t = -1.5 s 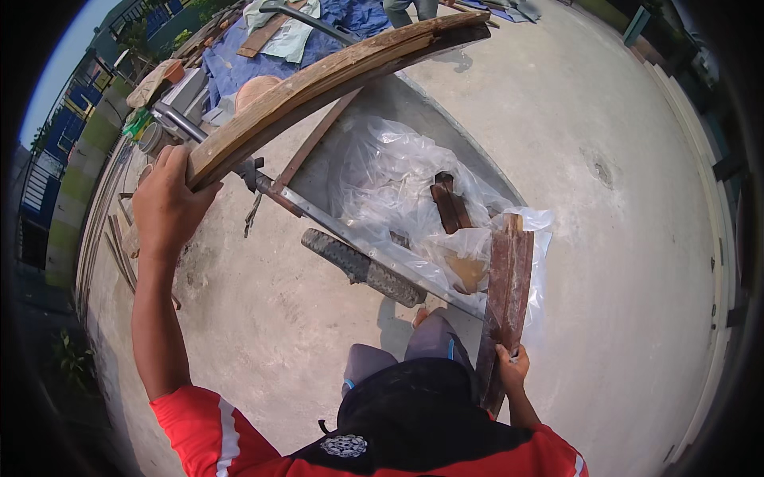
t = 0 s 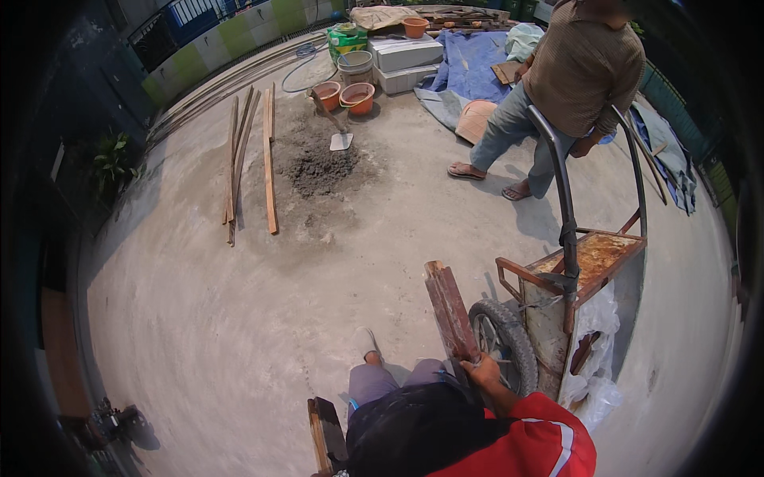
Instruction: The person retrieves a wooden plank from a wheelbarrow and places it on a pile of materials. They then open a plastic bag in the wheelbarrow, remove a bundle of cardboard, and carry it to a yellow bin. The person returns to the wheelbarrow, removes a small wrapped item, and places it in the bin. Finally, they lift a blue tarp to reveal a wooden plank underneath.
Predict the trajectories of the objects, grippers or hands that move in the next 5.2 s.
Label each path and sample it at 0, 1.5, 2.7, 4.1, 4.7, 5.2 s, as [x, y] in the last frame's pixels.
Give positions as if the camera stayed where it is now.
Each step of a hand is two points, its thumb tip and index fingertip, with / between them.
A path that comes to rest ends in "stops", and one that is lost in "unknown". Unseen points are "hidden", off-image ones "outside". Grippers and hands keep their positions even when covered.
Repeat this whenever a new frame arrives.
reddish-brown grooved plank: [454, 322] [464, 221] [464, 102] [441, 4] [439, 15] outside
dark weathered plank with pale edge: [326, 438] [307, 296] [351, 122] [364, 75] [373, 56] [378, 48]
left hand: [339, 462]/[324, 465] [307, 311]/[291, 314] [345, 131]/[332, 137] [359, 77]/[351, 79] [388, 58]/[380, 60] [398, 52]/[391, 53]
right hand: [463, 363]/[480, 358] [453, 252]/[466, 262] [455, 117]/[461, 122] outside/[452, 1] [444, 12]/[449, 16] outside

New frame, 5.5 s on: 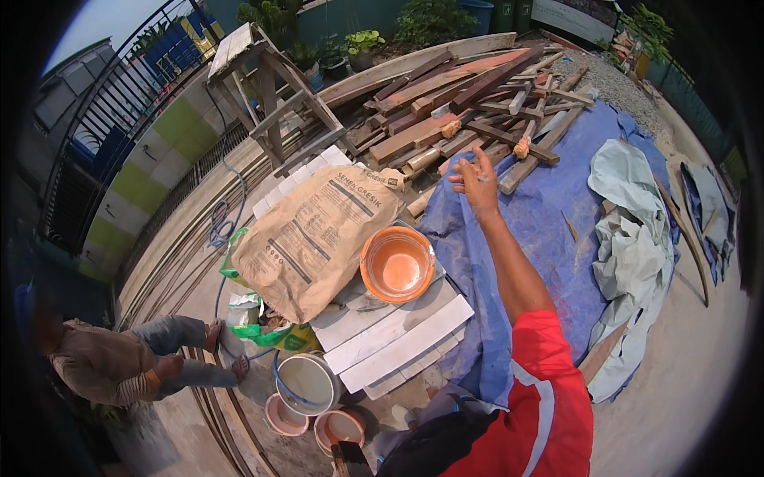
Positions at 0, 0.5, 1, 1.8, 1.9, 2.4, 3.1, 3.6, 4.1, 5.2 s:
dark weathered plank with pale edge: [350, 461] [353, 463] [333, 422] [488, 312] [514, 254] hidden hidden hidden hidden hidden
left hand: [395, 430]/[383, 436] [406, 433]/[394, 439] [351, 470]/[338, 463] [358, 429]/[349, 421] [349, 446]/[341, 440] [361, 437]/[361, 438] [381, 469]/[385, 470] outside outside outside
right hand: [465, 163]/[477, 151] [408, 355]/[407, 351] [383, 446]/[382, 435] [491, 330]/[495, 320] [530, 260]/[529, 253] [444, 282]/[449, 274] [429, 356]/[432, 355] [375, 435]/[378, 431] outside/[350, 473] outside

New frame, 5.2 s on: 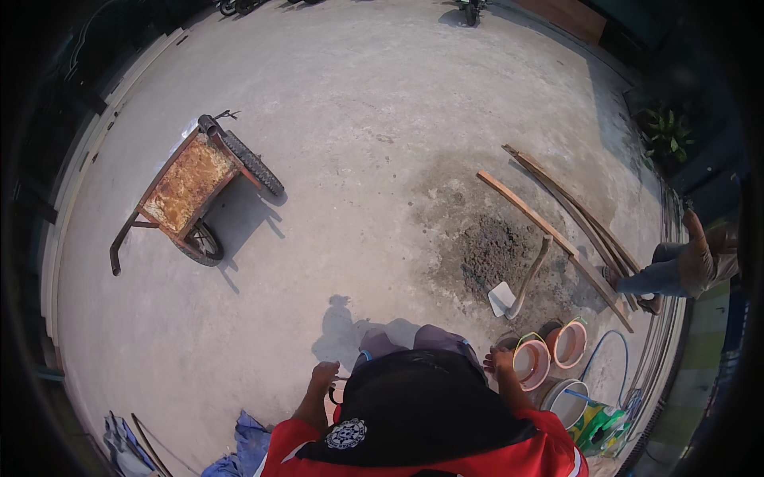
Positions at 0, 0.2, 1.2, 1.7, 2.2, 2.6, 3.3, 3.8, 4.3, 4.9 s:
short dark brown wood block: hidden hidden hidden [182, 184] [182, 184] [182, 184] [193, 188] [193, 189] [194, 190] [176, 168]
short dark brown wood block: hidden hidden hidden hidden hidden [180, 180] [180, 180] [180, 180] [192, 193] [180, 186]
left hand: [338, 365]/[335, 366] [278, 369]/[281, 371] [238, 408]/[238, 409] [148, 360]/[153, 364] [136, 314]/[140, 318] [113, 256]/[115, 262] [131, 194]/[133, 196] [173, 176]/[178, 175] [187, 198]/[190, 197] [178, 184]/[181, 180]
right hand: [491, 347]/[491, 348] [434, 312]/[437, 311] [100, 229]/[102, 223] [88, 197]/[89, 189] [114, 161]/[119, 155] [153, 169]/[160, 168] [189, 201]/[195, 202] [186, 205]/[194, 200] [187, 205]/[194, 202] [171, 178]/[177, 179]

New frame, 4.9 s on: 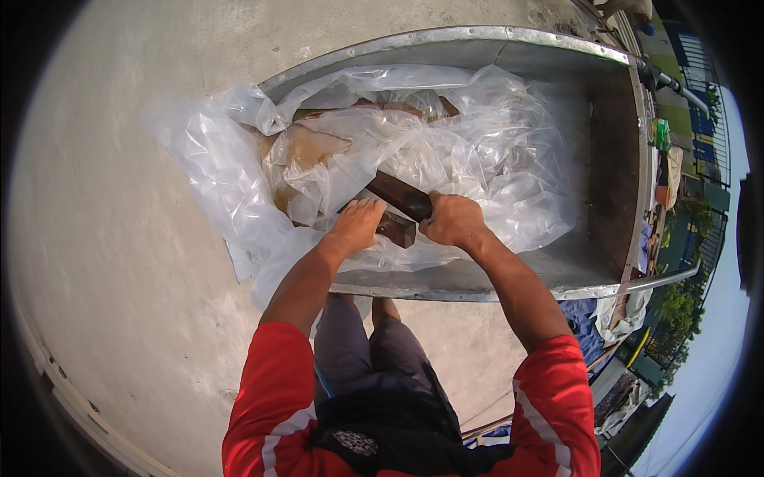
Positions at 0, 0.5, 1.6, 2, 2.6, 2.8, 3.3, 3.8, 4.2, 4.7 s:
short dark brown wood block: [403, 197] [515, 273] [584, 388] [621, 338] [660, 267] [675, 245] [661, 222] [640, 230] [650, 203] [661, 200]
short dark brown wood block: [382, 223] [336, 211] [577, 379] [613, 331] [645, 256] [660, 233] [655, 218] [637, 229] [647, 201] [659, 198]
left hand: [376, 228]/[381, 211] [359, 218]/[345, 193] [612, 353]/[601, 365] [642, 304]/[633, 309] [662, 240]/[655, 235] [674, 218]/[668, 213] [653, 175]/[641, 168] [654, 143]/[650, 144] [643, 127]/[637, 124] [652, 121]/[647, 119]
right hand: [430, 225]/[439, 206] [528, 349]/[530, 312] [555, 424]/[562, 401] [602, 373]/[603, 356] [647, 297]/[651, 284] [663, 272]/[668, 259] [659, 239]/[656, 234] [644, 234]/[637, 238] [652, 206]/[647, 207] [663, 200]/[658, 199]

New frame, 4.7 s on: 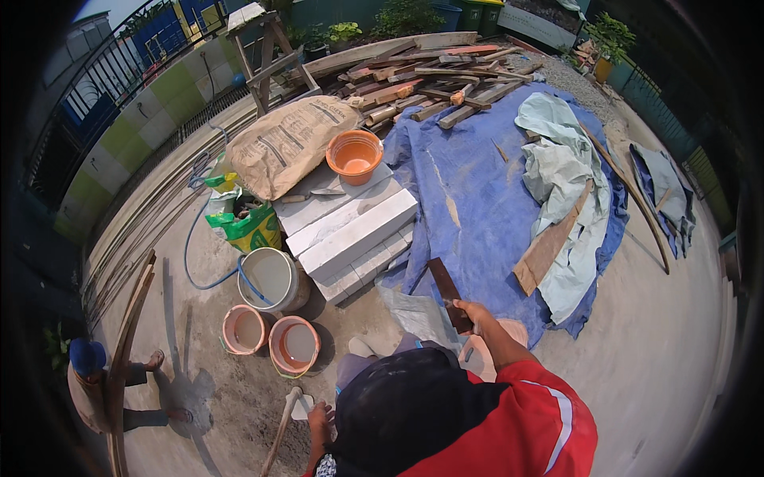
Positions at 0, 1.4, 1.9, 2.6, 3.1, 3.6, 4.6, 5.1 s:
left hand: [322, 401]/[325, 402] [296, 321]/[298, 327] [322, 355]/[328, 361] [447, 452]/[450, 447] [447, 399]/[444, 390] [472, 394]/[474, 388] [586, 386]/[577, 386] [636, 337]/[630, 338]
right hand: [457, 303]/[457, 310] [408, 136]/[417, 138] [398, 246]/[401, 248] [296, 386]/[297, 383] [333, 464]/[332, 461] outside [582, 468]/[578, 468] [624, 430]/[620, 431]

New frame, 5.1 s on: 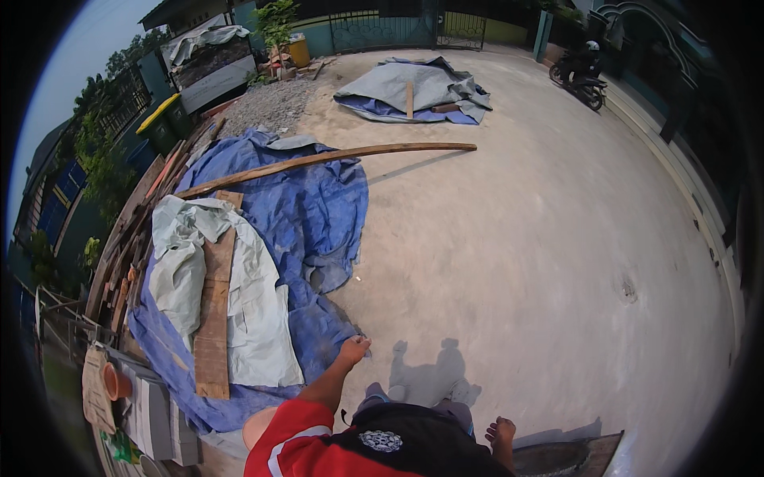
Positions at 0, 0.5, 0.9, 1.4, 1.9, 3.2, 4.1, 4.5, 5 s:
left hand: [369, 340]/[365, 345] [413, 368]/[407, 374] [519, 291]/[509, 296] [595, 290]/[580, 290] [618, 345]/[609, 342] [611, 466]/[618, 459] outside outside [627, 474]/[625, 476]
right hand: [499, 419]/[498, 420] [525, 345]/[524, 347] [587, 330]/[583, 332] [527, 401]/[524, 399] [549, 401]/[545, 401] outside outside outside outside

